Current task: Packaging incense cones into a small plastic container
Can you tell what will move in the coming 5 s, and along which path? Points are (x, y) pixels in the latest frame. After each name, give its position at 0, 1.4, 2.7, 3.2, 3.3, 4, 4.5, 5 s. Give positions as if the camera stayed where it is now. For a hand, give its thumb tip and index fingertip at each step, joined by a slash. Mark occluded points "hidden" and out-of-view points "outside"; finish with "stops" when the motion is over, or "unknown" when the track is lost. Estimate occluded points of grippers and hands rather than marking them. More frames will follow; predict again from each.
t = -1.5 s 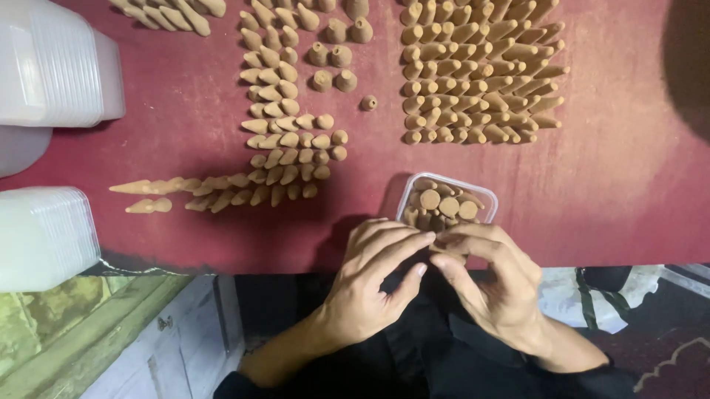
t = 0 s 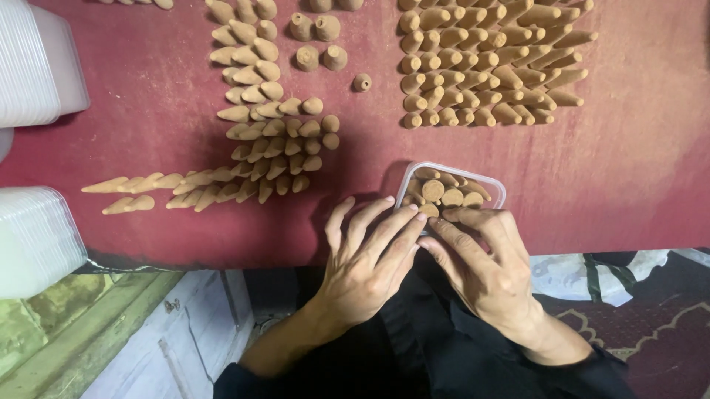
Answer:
left hand: (417, 238)/(427, 216) (430, 240)/(427, 219) (423, 237)/(431, 211) (440, 236)/(426, 181) (438, 235)/(428, 183) (438, 227)/(431, 186) (430, 229)/(421, 188) (433, 236)/(425, 197)
right hand: (427, 237)/(434, 220) (432, 241)/(439, 216) (446, 216)/(440, 200) (443, 214)/(439, 206) (440, 212)/(438, 208) (443, 208)/(441, 205) (447, 213)/(451, 203) (445, 211)/(447, 198)

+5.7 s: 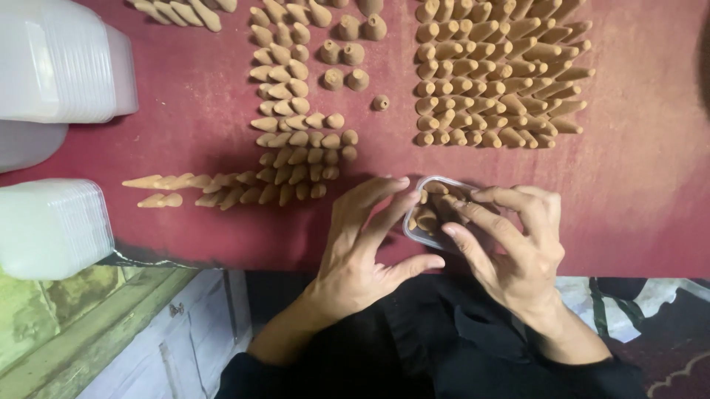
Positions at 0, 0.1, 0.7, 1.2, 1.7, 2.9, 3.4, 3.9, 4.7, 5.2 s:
wide brown incense cone: (332, 80) (332, 80) hidden hidden (468, 246) (456, 227) (450, 224) (450, 225) (449, 228) (448, 233)
left hand: (444, 256)/(415, 192) (430, 226)/(399, 174) (331, 100)/(323, 80) (331, 105)/(327, 94) (459, 255)/(452, 235) (443, 249)/(443, 224) (440, 246)/(444, 223) (438, 244)/(443, 219) (439, 247)/(443, 219) (392, 164)/(378, 141)
right hand: (451, 222)/(457, 206) (447, 212)/(455, 195) (359, 104)/(354, 83) (352, 115)/(347, 96) (480, 266)/(497, 241) (461, 243)/(461, 233) (453, 246)/(457, 235) (449, 247)/(455, 235) (451, 248)/(458, 232) (427, 165)/(441, 139)

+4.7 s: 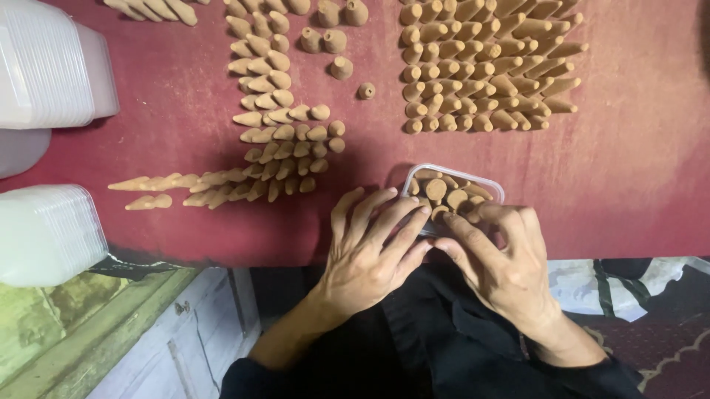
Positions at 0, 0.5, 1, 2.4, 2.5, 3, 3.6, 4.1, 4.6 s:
wide brown incense cone: (341, 68) (341, 68) hidden (474, 223) (475, 224) (469, 218) (468, 222) hidden hidden
left hand: (431, 236)/(433, 206) (373, 152)/(357, 128) (327, 83)/(327, 64) (463, 268)/(463, 229) (462, 267)/(462, 227) (457, 259)/(463, 224) (448, 251)/(427, 216) (439, 244)/(429, 211) (441, 243)/(432, 213)
right hand: (444, 236)/(450, 219) (413, 151)/(427, 122) (345, 73)/(351, 50) (470, 241)/(485, 230) (464, 240)/(480, 226) (461, 248)/(477, 220) (459, 254)/(477, 227) (440, 249)/(463, 214) (428, 244)/(440, 195)

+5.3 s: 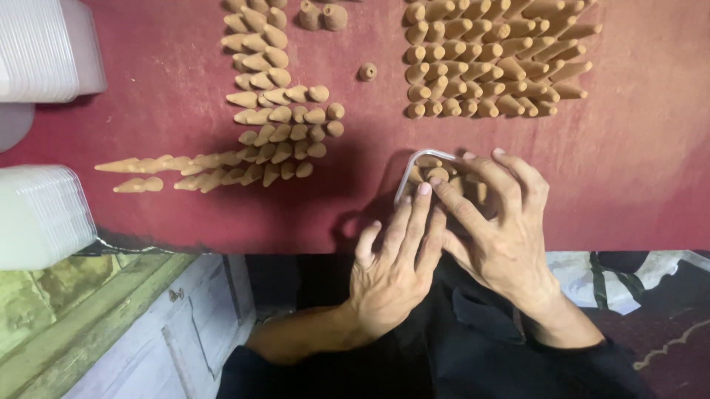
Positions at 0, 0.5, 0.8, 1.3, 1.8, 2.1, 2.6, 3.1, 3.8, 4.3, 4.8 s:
small clear plastic container: (443, 191) (439, 193) (446, 204) (438, 213) (431, 207) (437, 203) (439, 205) (427, 207) (424, 202) (424, 206) (391, 195)
wide brown incense cone: hidden hidden hidden hidden (410, 26) (487, 168) (454, 170) (423, 172) (423, 170) (409, 162) (409, 162)
left hand: (431, 236)/(439, 212) (470, 254)/(446, 210) (471, 252)/(448, 192) (475, 264)/(442, 195) (441, 263)/(449, 189) (440, 265)/(451, 181) (444, 265)/(444, 165) (414, 203)/(394, 179) (404, 196)/(392, 179) (391, 194)/(391, 177) (357, 182)/(360, 164)
right hand: (429, 231)/(437, 184) (454, 235)/(456, 196) (413, 102)/(428, 68) unknown

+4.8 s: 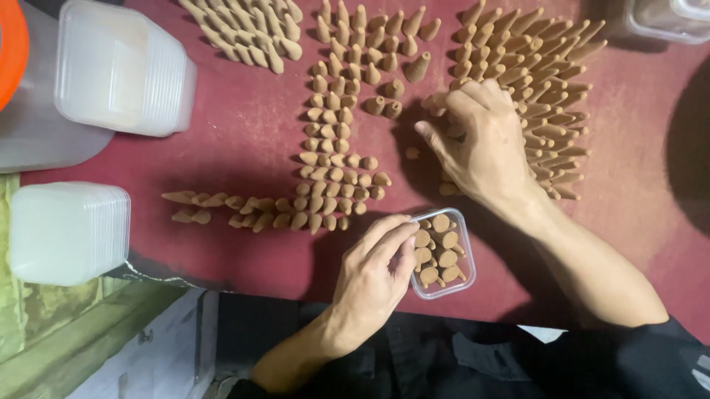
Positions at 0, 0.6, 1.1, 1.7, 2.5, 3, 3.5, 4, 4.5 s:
small brown incense cone: (412, 153) (432, 162) (420, 226) hidden hidden hidden hidden (416, 225) (415, 222)
left hand: (411, 238)/(416, 224) (407, 237)/(407, 222) (414, 243)/(410, 223) (409, 246)/(406, 224) (413, 246)/(411, 225) (415, 246)/(413, 226) (423, 243)/(418, 222) (431, 246)/(429, 224) (450, 278)/(443, 254)
right hand: (419, 129)/(434, 113) (432, 178)/(441, 170) (430, 244)/(428, 222) (420, 240)/(416, 223) (432, 243)/(418, 229) (437, 244)/(423, 233) (445, 244)/(440, 226) (443, 249)/(451, 226) (455, 275)/(469, 248)

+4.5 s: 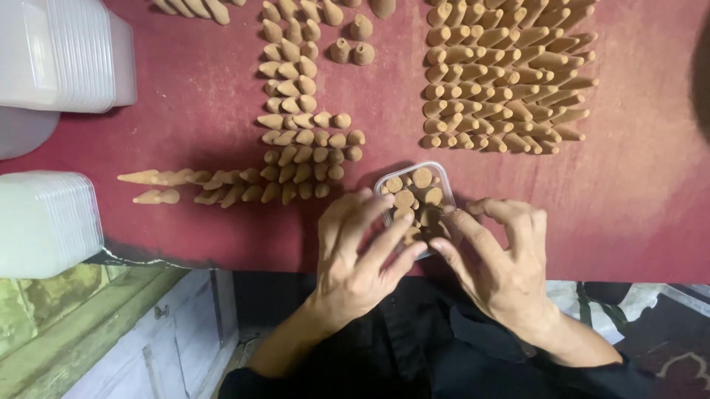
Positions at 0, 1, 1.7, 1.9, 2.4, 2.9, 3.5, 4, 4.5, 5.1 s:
small clear plastic container: (416, 208) (421, 208) (419, 209) (420, 209) (417, 211) (418, 221) (420, 241) (415, 240) (407, 233) (409, 227)
left hand: (425, 242)/(415, 216) (429, 254)/(433, 236) (433, 238)/(439, 205) (431, 236)/(442, 203) (436, 240)/(440, 211) (429, 262)/(431, 250) (429, 285)/(432, 272) (409, 285)/(416, 266) (397, 294)/(407, 281) (402, 286)/(408, 274)
right hand: (434, 238)/(447, 207) (436, 260)/(444, 235) (434, 246)/(448, 209) (432, 242)/(442, 204) (434, 245)/(445, 204) (440, 261)/(442, 241) (441, 266)/(431, 259) (427, 283)/(427, 255) (421, 249)/(423, 245) (423, 248)/(428, 242)

